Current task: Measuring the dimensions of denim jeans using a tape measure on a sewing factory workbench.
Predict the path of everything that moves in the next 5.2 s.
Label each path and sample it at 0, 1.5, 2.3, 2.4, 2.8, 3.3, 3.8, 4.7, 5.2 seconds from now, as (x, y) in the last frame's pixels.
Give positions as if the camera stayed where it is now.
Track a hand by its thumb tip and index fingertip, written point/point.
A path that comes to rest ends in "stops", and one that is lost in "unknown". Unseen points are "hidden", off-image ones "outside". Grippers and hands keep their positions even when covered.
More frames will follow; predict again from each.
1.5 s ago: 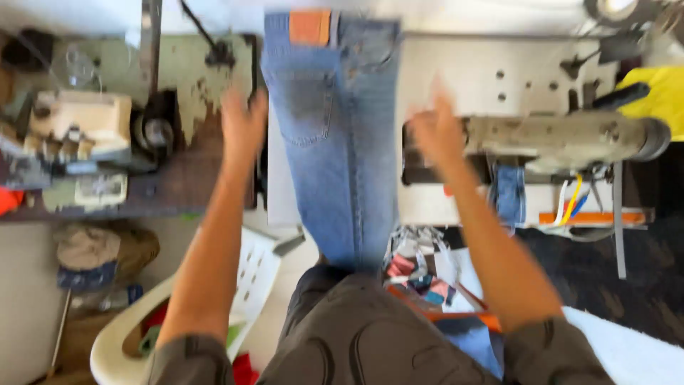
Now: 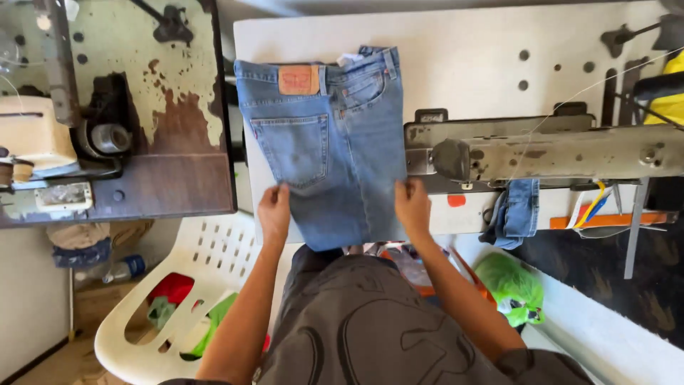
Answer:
light blue denim jeans: (326, 150) (342, 129) (337, 130) (342, 132) (338, 119) (343, 121) (364, 148) (357, 164) (355, 144)
left hand: (283, 186)/(282, 189) (370, 95)/(359, 62) (365, 13)/(345, 22) (356, 5)/(343, 7) (375, 103)/(374, 74) (371, 165)/(370, 136) (338, 228)/(328, 195) (326, 261)/(328, 266) (388, 190)/(379, 175)
right hand: (398, 182)/(406, 183) (402, 249)/(398, 255) (377, 213)/(390, 206) (379, 213)/(391, 205) (385, 218)/(387, 219) (377, 224)/(380, 228) (443, 187)/(428, 182) (396, 256)/(390, 231) (382, 261)/(372, 239)

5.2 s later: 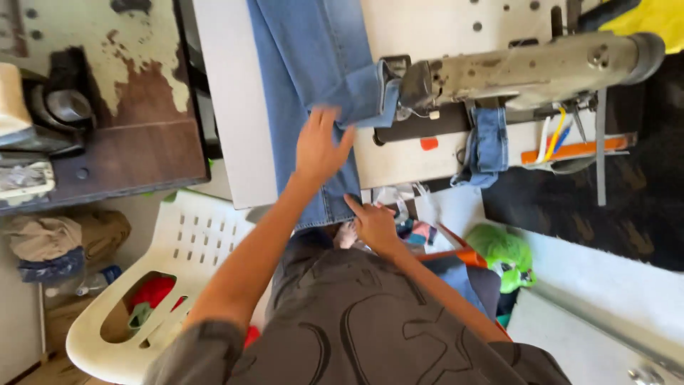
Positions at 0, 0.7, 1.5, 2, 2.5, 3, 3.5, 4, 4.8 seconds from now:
light blue denim jeans: (315, 96) (316, 127) (309, 146) (307, 146) (300, 145) (307, 133) (296, 93) (306, 99) (322, 134)
left hand: (350, 129)/(340, 116) (311, 187)/(303, 177) (296, 187)/(292, 188) (293, 187)/(291, 186) (277, 224)/(282, 222) (282, 215)/(281, 219) (285, 172)/(286, 174) (281, 188)/(282, 190) (302, 212)/(298, 220)
right hand: (359, 218)/(346, 197) (353, 171)/(355, 157) (341, 186)/(347, 187) (349, 191)/(347, 187) (347, 216)/(339, 209) (357, 206)/(359, 207) (341, 150)/(348, 154) (348, 180)/(350, 183) (369, 206)/(373, 213)

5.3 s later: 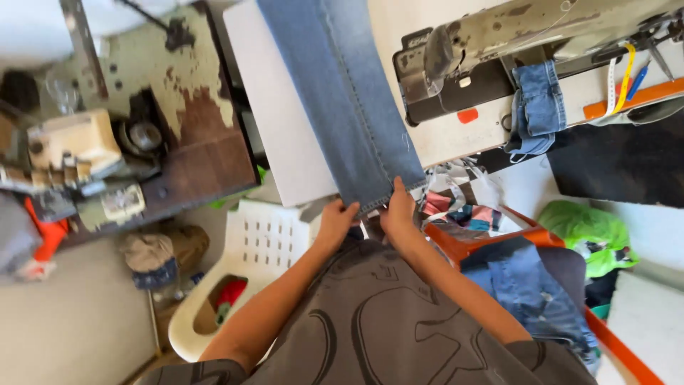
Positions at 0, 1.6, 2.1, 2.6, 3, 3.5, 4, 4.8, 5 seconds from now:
light blue denim jeans: (342, 107) (337, 146) (340, 117) (343, 143) (349, 151) (344, 84) (334, 82) (324, 97) (334, 107)
yellow tape measure: (624, 80) (624, 80) (624, 80) (624, 80) (624, 80) (624, 80) (624, 80) (625, 74) (620, 118)
left hand: (356, 203)/(353, 210) outside outside outside outside (337, 29)/(338, 15) outside (302, 19)/(304, 12) (299, 19)/(302, 12)

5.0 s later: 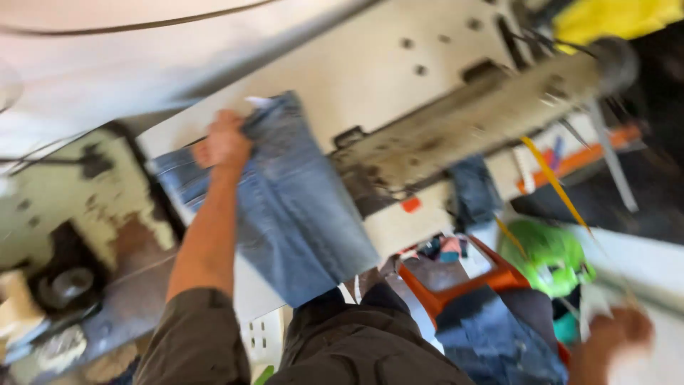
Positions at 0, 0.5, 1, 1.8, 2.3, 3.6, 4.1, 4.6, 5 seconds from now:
light blue denim jeans: (289, 203) (284, 194) (274, 197) (265, 194) (265, 194) (265, 194) (265, 194) (265, 194) (260, 190)
yellow tape measure: (558, 187) (455, 298) (359, 303) (342, 319) (231, 304) (249, 191) (250, 191) (251, 192) (243, 188)
left hand: (236, 126)/(238, 121) (251, 126)/(240, 115) (243, 120)/(235, 105) (225, 193)/(225, 196) (264, 238)/(268, 240) (241, 125)/(237, 125) (234, 121)/(230, 116) (238, 123)/(237, 119) (227, 111)/(230, 111)
right hand: (606, 298)/(613, 291) (482, 340)/(480, 337) (389, 358)/(390, 353) outside (371, 304)/(385, 287) (315, 255)/(312, 265) stops

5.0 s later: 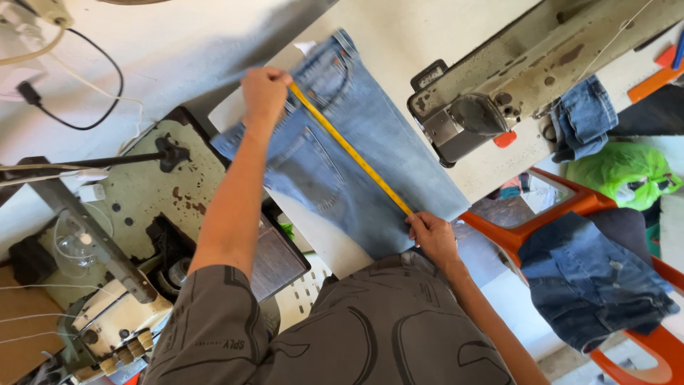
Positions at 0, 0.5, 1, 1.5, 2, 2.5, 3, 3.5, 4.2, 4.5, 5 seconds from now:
light blue denim jeans: (344, 155) (336, 142) (339, 148) (337, 146) (335, 149) (335, 140) (321, 137) (324, 122) (336, 144) stops
yellow tape measure: (353, 152) (340, 136) (345, 144) (339, 145) (341, 146) (343, 135) (328, 131) (297, 102) (348, 141) stops
left hand: (290, 77)/(292, 76) (261, 50)/(261, 48) (262, 61)/(268, 53) (255, 52)/(259, 48) (256, 52)/(262, 52) (411, 150)/(413, 134) (333, 84)/(324, 75) (337, 126)/(336, 125) stops
right hand: (412, 217)/(406, 227) (418, 216)/(416, 231) (423, 222)/(422, 239) (423, 231)/(422, 242) (424, 226)/(422, 242) (421, 223)/(421, 241) (360, 162)/(361, 176) (342, 137)/(338, 150) (414, 201)/(412, 216) (416, 207)/(420, 222) (417, 198)/(419, 216)

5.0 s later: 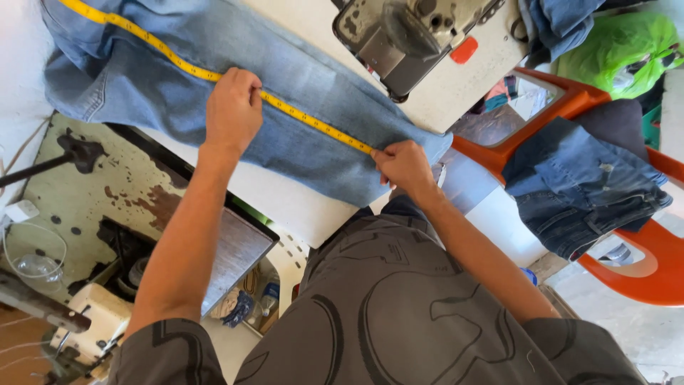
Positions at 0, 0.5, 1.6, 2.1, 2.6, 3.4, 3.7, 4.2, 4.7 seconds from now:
light blue denim jeans: (273, 102) (252, 102) (263, 126) (339, 193) stops
yellow tape measure: (278, 104) (262, 96) (283, 104) (322, 124) (356, 154) (356, 153) (357, 154) (357, 155) (346, 145)
red tailor's chalk: (464, 50) (464, 50) (464, 50) (464, 50) (463, 50) (378, 166) (381, 172) (381, 165) (454, 82)
left hand: (256, 87)/(257, 87) (245, 32)/(239, 33) (323, 125)/(311, 116) (348, 135)/(311, 115) (350, 149)/(346, 149) (383, 163)/(342, 140) (390, 170)/(341, 142) (389, 170)/(342, 143) (387, 166)/(362, 150)
right hand: (372, 151)/(377, 172) (336, 136)/(336, 156) (394, 179)/(399, 197) (413, 180)/(419, 190) (460, 59)/(458, 27) (382, 164)/(374, 166) (381, 169)/(378, 171) (395, 149)/(396, 154) (457, 90)/(442, 74)

